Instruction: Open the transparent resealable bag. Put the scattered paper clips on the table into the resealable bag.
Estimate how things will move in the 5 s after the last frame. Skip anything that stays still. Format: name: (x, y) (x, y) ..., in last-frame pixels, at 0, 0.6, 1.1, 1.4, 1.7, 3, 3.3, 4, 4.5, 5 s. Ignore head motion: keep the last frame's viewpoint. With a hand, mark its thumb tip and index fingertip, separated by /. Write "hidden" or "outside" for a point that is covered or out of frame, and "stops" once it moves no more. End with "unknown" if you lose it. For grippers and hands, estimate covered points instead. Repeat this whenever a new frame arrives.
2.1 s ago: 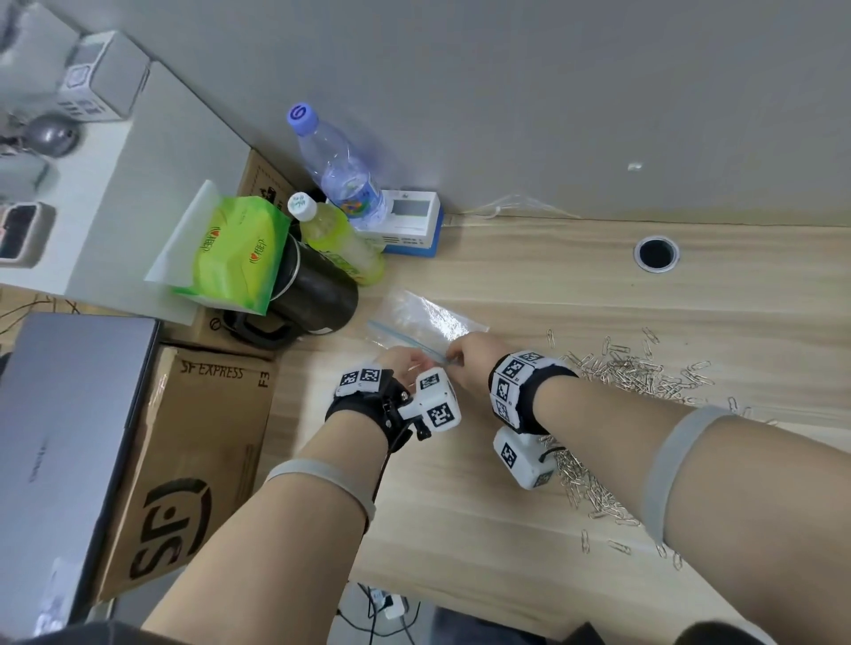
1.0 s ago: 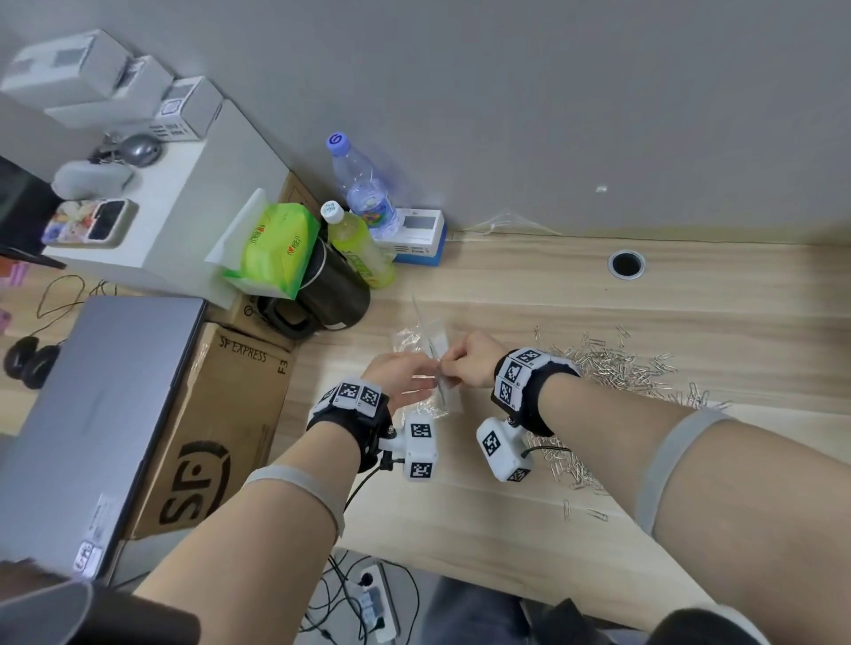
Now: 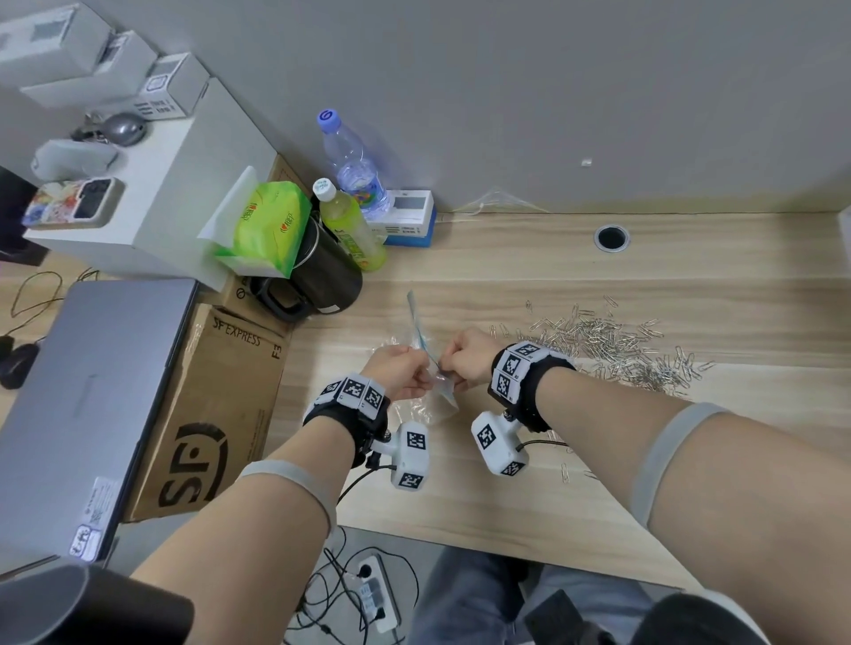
transparent resealable bag: (425, 372) (433, 374) (435, 386) (427, 373) (433, 366) (463, 379) (457, 380) (457, 383) (464, 360) (480, 360)
left hand: (424, 367)/(426, 367) (426, 373)/(428, 356) (401, 361)/(427, 338) (375, 340)/(392, 330) (408, 330)/(415, 336) (456, 362)/(442, 312) (449, 358)/(438, 312) (458, 378)/(456, 308) (479, 396)/(466, 315) (494, 393)/(487, 320)
right hand: (443, 365)/(443, 368) (436, 374)/(437, 347) (459, 356)/(445, 323) (471, 355)/(460, 336) (467, 344)/(459, 345) (483, 346)/(485, 336) (456, 356)/(476, 364) (452, 362)/(472, 365) (450, 352)/(467, 356) (562, 373)/(600, 327)

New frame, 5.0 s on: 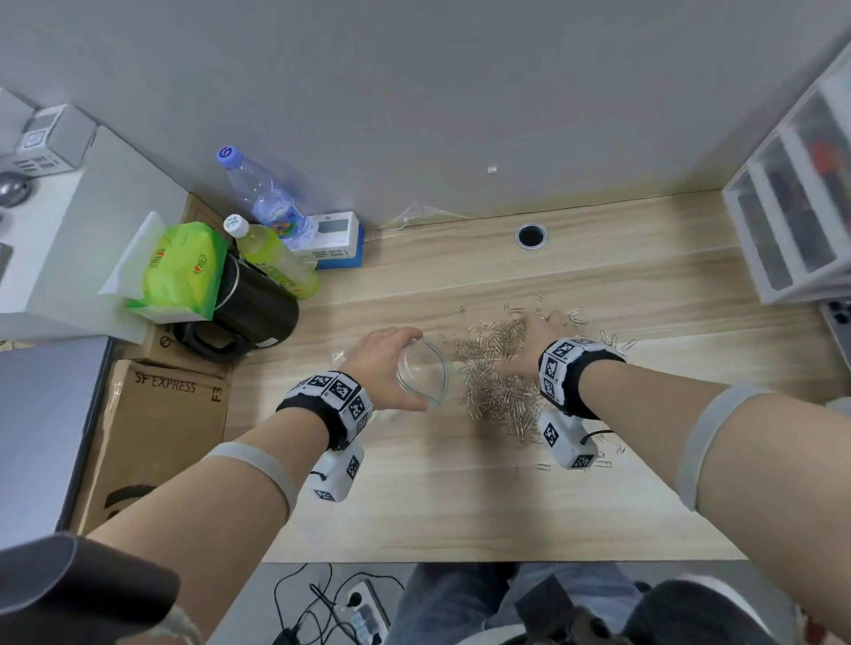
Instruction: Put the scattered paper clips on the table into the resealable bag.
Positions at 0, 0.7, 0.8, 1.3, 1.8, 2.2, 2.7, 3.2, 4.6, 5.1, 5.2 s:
transparent resealable bag: (415, 374) (423, 381) (421, 380) (419, 384) (422, 387) (424, 389) (427, 389) (425, 396) (444, 399) stops
pile of metal paper clips: (505, 376) (509, 363) (503, 359) (486, 358) (494, 356) (498, 358) (487, 347) (480, 378) (535, 395) (543, 412) (543, 413)
left hand: (431, 405)/(419, 333) (439, 407)/(423, 346) (438, 407)/(424, 345) (436, 412)/(423, 348) (437, 412)/(424, 350) (441, 416)/(426, 351) (449, 412)/(439, 355) (438, 418)/(431, 366) (456, 426)/(453, 372) stops
right hand: (497, 374)/(528, 324) (496, 389)/(517, 336) (495, 400)/(522, 331) (485, 401)/(500, 344) (489, 387)/(485, 364) (512, 374)/(498, 370) (435, 380)/(431, 370) (464, 373)/(452, 372) (602, 381)/(632, 374) (558, 374)/(567, 374) (576, 392)/(593, 390)

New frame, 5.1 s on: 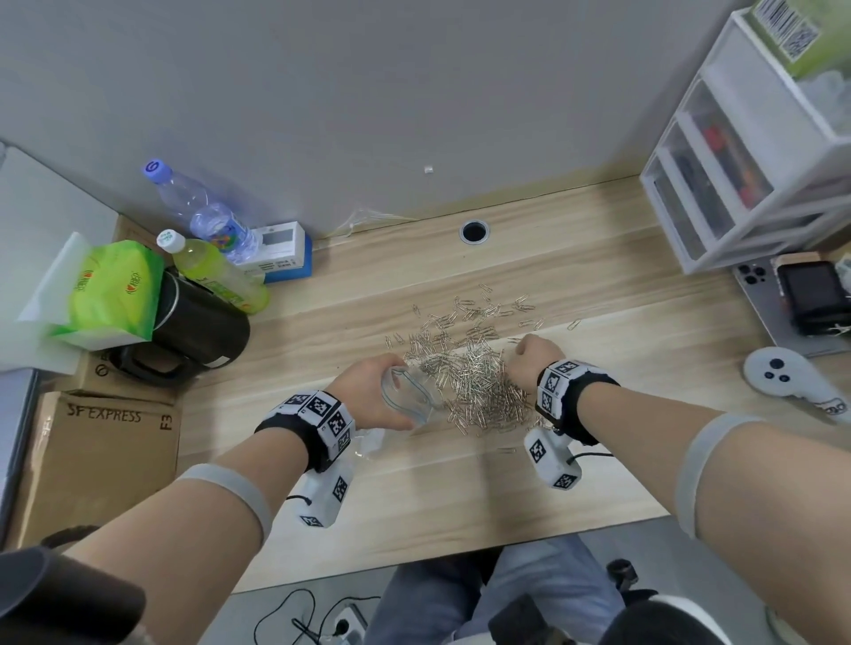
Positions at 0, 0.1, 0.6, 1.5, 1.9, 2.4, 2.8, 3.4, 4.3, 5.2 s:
transparent resealable bag: (400, 400) (401, 400) (403, 404) (394, 405) (395, 403) (400, 402) (402, 401) (407, 399) (408, 392) (405, 384)
pile of metal paper clips: (479, 376) (481, 377) (479, 376) (464, 374) (460, 369) (456, 366) (465, 371) (463, 340) (470, 370) (457, 376)
left hand: (413, 422)/(408, 370) (413, 421)/(408, 369) (417, 425)/(409, 375) (409, 426)/(398, 373) (409, 425)/(396, 366) (417, 425)/(397, 359) (421, 425)/(398, 357) (429, 415)/(413, 354) (419, 410)/(406, 354) (417, 401)/(409, 350)
right hand: (510, 358)/(520, 358) (529, 373)/(544, 370) (531, 438)/(543, 426) (485, 436)/(476, 346) (474, 406)/(465, 352) (467, 399)/(452, 374) (491, 381)/(476, 380) (408, 391)/(401, 389) (495, 347)/(499, 314) (478, 402)/(446, 361)

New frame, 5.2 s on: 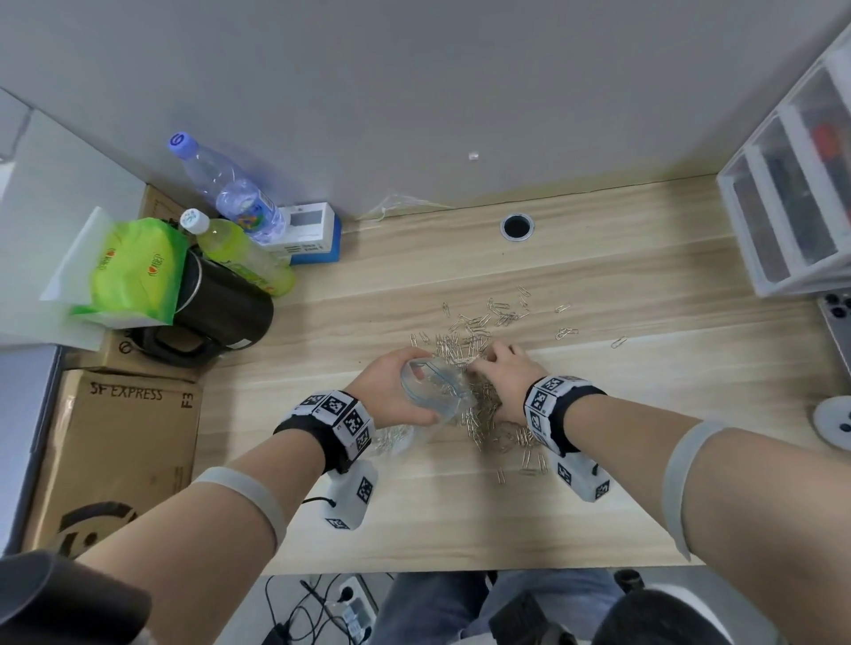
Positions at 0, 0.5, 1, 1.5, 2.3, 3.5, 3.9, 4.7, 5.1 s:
transparent resealable bag: (428, 394) (423, 398) (405, 405) (400, 408) (410, 412) (356, 407) (362, 397) (371, 400) (386, 400)
pile of metal paper clips: (484, 386) (474, 378) (461, 375) (459, 371) (472, 356) (465, 398) (474, 398) (479, 396) (485, 401)
left hand: (440, 416)/(435, 356) (432, 425)/(429, 362) (413, 429)/(408, 369) (408, 432)/(402, 372) (431, 438)/(419, 360) (370, 420)/(357, 366) (377, 409)/(367, 355) (387, 412)/(376, 357) (398, 416)/(389, 358)
right hand: (503, 417)/(473, 368) (474, 443)/(461, 368) (454, 437)/(436, 361) (469, 397)/(451, 385) (415, 418)/(411, 414) (425, 376)/(414, 363) (438, 340)/(427, 331) (474, 338)/(483, 315) (476, 353)/(481, 348)

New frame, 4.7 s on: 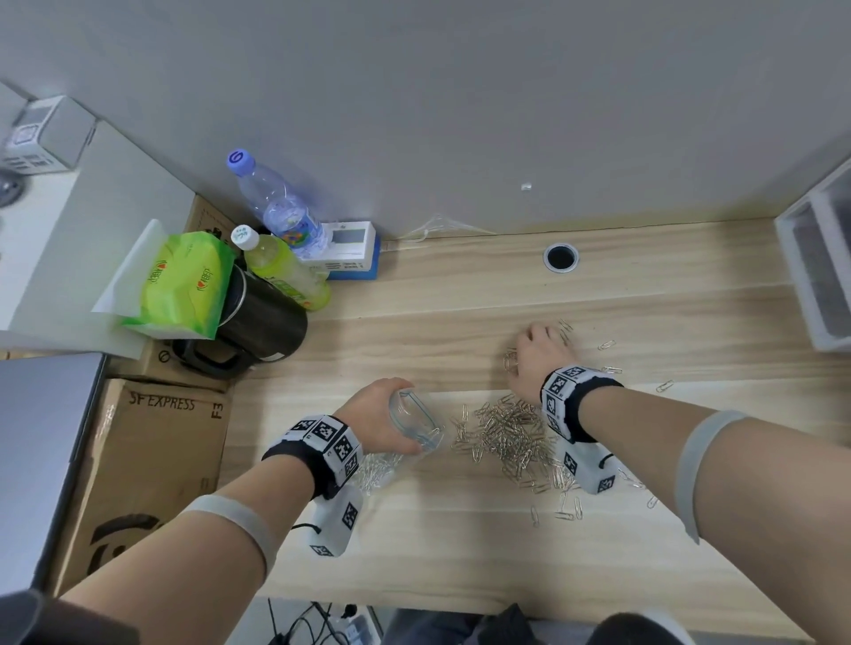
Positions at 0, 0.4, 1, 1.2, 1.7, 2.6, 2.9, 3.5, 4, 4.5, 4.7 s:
transparent resealable bag: (407, 428) (422, 430) (430, 432) (434, 432) (437, 433) (443, 440) (443, 446) (435, 460) (433, 467) stops
pile of metal paper clips: (516, 431) (523, 438) (529, 443) (536, 437) (541, 438) (539, 438) (537, 438) (525, 438) (514, 436) (504, 435) (499, 434)
left hand: (423, 444)/(413, 383) (435, 449)/(426, 386) (442, 452)/(434, 390) (448, 450)/(439, 389) (452, 451)/(444, 390) (456, 463)/(452, 399) (454, 471)/(452, 405) (446, 485)/(442, 416) stops
right hand: (513, 371)/(523, 347) (516, 387)/(520, 382) (516, 400)/(507, 378) (554, 366)/(558, 331) (557, 377)/(561, 379) (584, 410)/(625, 380) (570, 407)/(589, 385) (553, 471)/(550, 394) (542, 472)/(535, 403) (525, 499)/(512, 395) (512, 485)/(500, 405)

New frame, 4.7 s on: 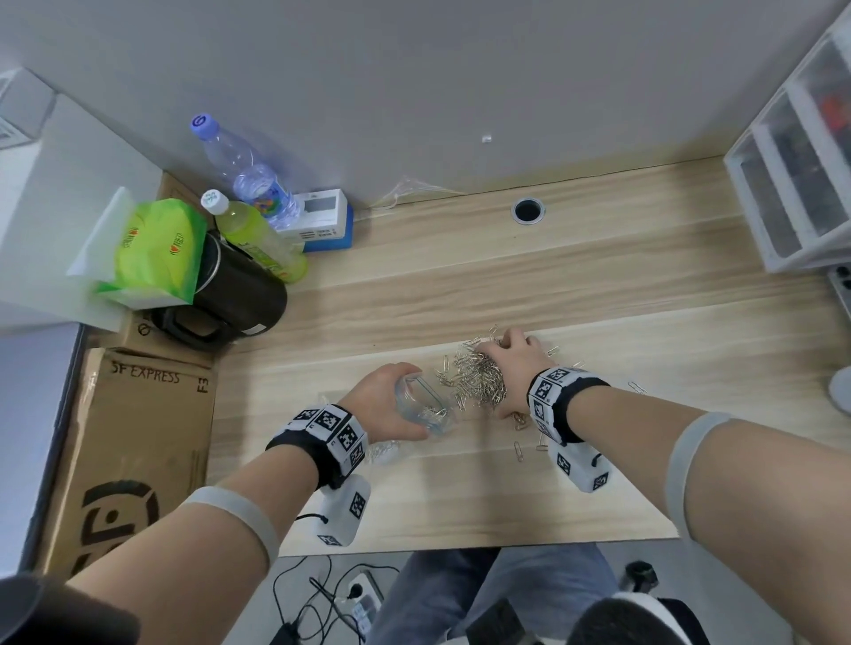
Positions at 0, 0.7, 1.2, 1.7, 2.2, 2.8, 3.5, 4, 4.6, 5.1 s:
transparent resealable bag: (415, 410) (419, 406) (426, 404) (427, 405) (433, 405) (436, 408) (435, 408) (432, 409) (426, 412) (420, 415)
pile of metal paper clips: (479, 376) (476, 376) (493, 385) (490, 369) (484, 390) (505, 383) (506, 385) (509, 383) (491, 383) (480, 382)
left hand: (429, 427)/(419, 368) (434, 423)/(423, 365) (438, 422)/(430, 366) (450, 428)/(442, 384) (443, 429)/(440, 377) (448, 431)/(446, 377) (445, 429)/(445, 374) (445, 429)/(442, 375) (438, 432)/(434, 378) (429, 434)/(427, 378)
right hand: (495, 422)/(478, 351) (490, 388)/(477, 368) (516, 361)/(501, 368) (438, 389)/(432, 391) (471, 381)/(460, 381) (624, 375)/(632, 383) (626, 391)/(628, 412) (564, 407)/(562, 422) (518, 425)/(509, 433) (515, 381)/(512, 366)

